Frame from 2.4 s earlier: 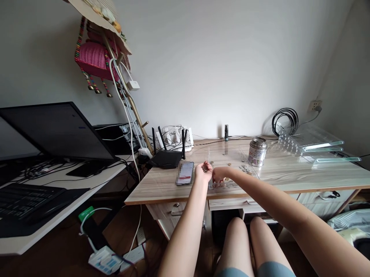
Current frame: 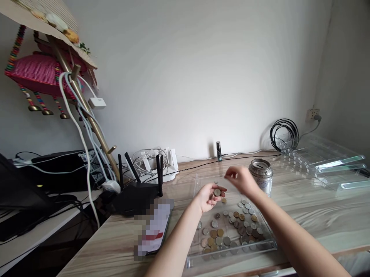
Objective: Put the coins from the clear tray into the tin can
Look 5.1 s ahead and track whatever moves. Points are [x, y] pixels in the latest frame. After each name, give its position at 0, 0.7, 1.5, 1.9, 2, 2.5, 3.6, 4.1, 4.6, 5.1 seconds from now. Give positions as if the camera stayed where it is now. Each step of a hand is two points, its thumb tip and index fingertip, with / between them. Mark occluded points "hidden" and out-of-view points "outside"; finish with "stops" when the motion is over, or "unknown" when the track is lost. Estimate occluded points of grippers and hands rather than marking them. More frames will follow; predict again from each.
left hand: [219, 188]/[224, 190] [225, 187]/[227, 192] [223, 184]/[224, 191] [221, 185]/[224, 188] [221, 189]/[225, 187] [223, 187]/[222, 189] [222, 186]/[222, 187] [216, 188]/[218, 184] [220, 182]/[222, 186] [221, 191]/[225, 187]
right hand: [230, 175]/[230, 176] [239, 167]/[237, 167] [252, 161]/[251, 159] [226, 179]/[224, 178] [240, 167]/[237, 166] [258, 160]/[258, 157] [222, 189]/[222, 187] [258, 159]/[255, 157] [240, 169]/[238, 168] [243, 163]/[241, 162]

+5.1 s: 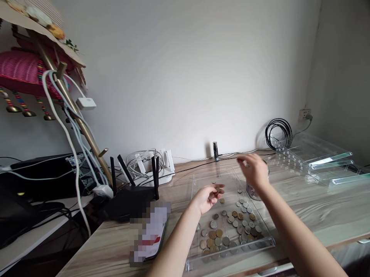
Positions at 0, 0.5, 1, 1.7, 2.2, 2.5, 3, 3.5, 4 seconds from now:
handful of coins: [219, 192] [217, 193] [215, 192] [214, 192] [212, 194] [212, 192] [213, 192] [213, 196] [211, 194]
left hand: [219, 192]/[223, 187] [221, 184]/[221, 189] [219, 189]/[221, 187] [219, 183]/[219, 188] [215, 183]/[221, 185] [211, 180]/[219, 182] [209, 177]/[218, 181] [212, 177]/[223, 181] [207, 177]/[218, 179]
right hand: [241, 163]/[238, 161] [258, 162]/[257, 162] [222, 182]/[220, 184] [230, 172]/[229, 171] [239, 163]/[236, 162] [257, 163]/[256, 162] [228, 179]/[223, 177] [245, 161]/[241, 160] [228, 177]/[226, 176]

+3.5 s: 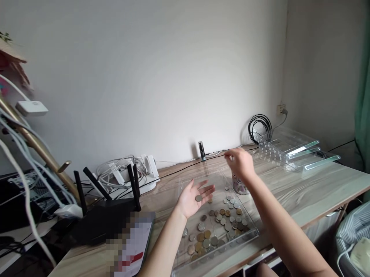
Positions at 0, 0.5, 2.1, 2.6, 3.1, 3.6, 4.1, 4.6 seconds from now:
handful of mixed coins: [217, 229] [217, 229] [217, 229] [224, 235] [226, 233] [226, 231] [226, 234] [207, 220]
left hand: [197, 179]/[209, 181] [192, 180]/[204, 180] [202, 218]/[202, 214] [220, 251]/[218, 246] unknown
right hand: [228, 158]/[225, 158] [212, 177]/[211, 176] [218, 212]/[223, 205] unknown

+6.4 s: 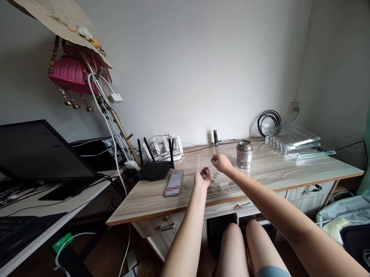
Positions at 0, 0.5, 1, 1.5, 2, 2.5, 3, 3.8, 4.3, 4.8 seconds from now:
handful of mixed coins: [205, 175] [197, 173] [193, 173] [194, 174] [197, 174] [209, 167] [210, 156] [210, 161] stops
left hand: [204, 170]/[203, 169] [197, 168]/[195, 168] [192, 168]/[191, 169] [194, 169]/[192, 169] [196, 170]/[197, 168] [209, 163]/[210, 161] [213, 152]/[214, 154] [213, 156]/[214, 157] stops
right hand: [210, 167]/[210, 166] [205, 193]/[208, 191] unknown

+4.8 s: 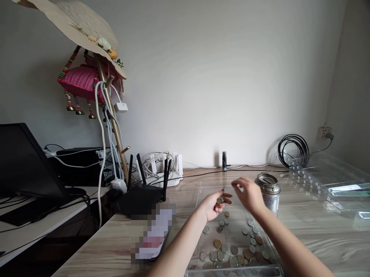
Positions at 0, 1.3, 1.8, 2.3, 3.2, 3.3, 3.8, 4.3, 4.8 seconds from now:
left hand: [224, 191]/[228, 196] [229, 199]/[231, 202] [225, 191]/[229, 197] [224, 197]/[227, 195] [227, 195]/[229, 199] [226, 197]/[229, 197] [228, 193]/[230, 200] [226, 192]/[229, 199] [225, 193]/[228, 195]
right hand: [238, 184]/[235, 184] [267, 177]/[266, 177] [228, 194]/[227, 195] [265, 175]/[265, 175] [232, 192]/[228, 193] [242, 184]/[237, 184] [265, 173]/[264, 172] [272, 176]/[274, 177] [226, 191]/[224, 193]

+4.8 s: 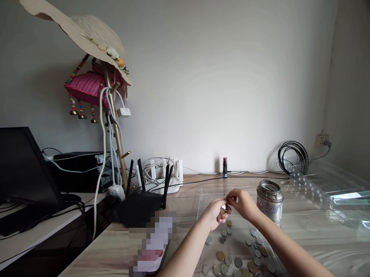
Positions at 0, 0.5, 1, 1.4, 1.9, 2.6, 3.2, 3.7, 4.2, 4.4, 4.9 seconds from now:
left hand: [228, 199]/[230, 201] [225, 205]/[229, 202] [229, 202]/[229, 203] [227, 195]/[232, 206] [228, 212]/[232, 206] [231, 204]/[232, 203] [229, 202]/[230, 200] [228, 198]/[231, 193] [227, 198]/[230, 200] [223, 193]/[230, 200] [221, 190]/[231, 201]
right hand: [229, 198]/[226, 199] [270, 182]/[268, 182] [225, 207]/[224, 204] [226, 213]/[225, 211] [268, 179]/[269, 181] [267, 186]/[268, 187] [270, 183]/[267, 183] [229, 199]/[227, 201] [270, 183]/[268, 183] [264, 179]/[262, 178] [240, 191]/[238, 191]

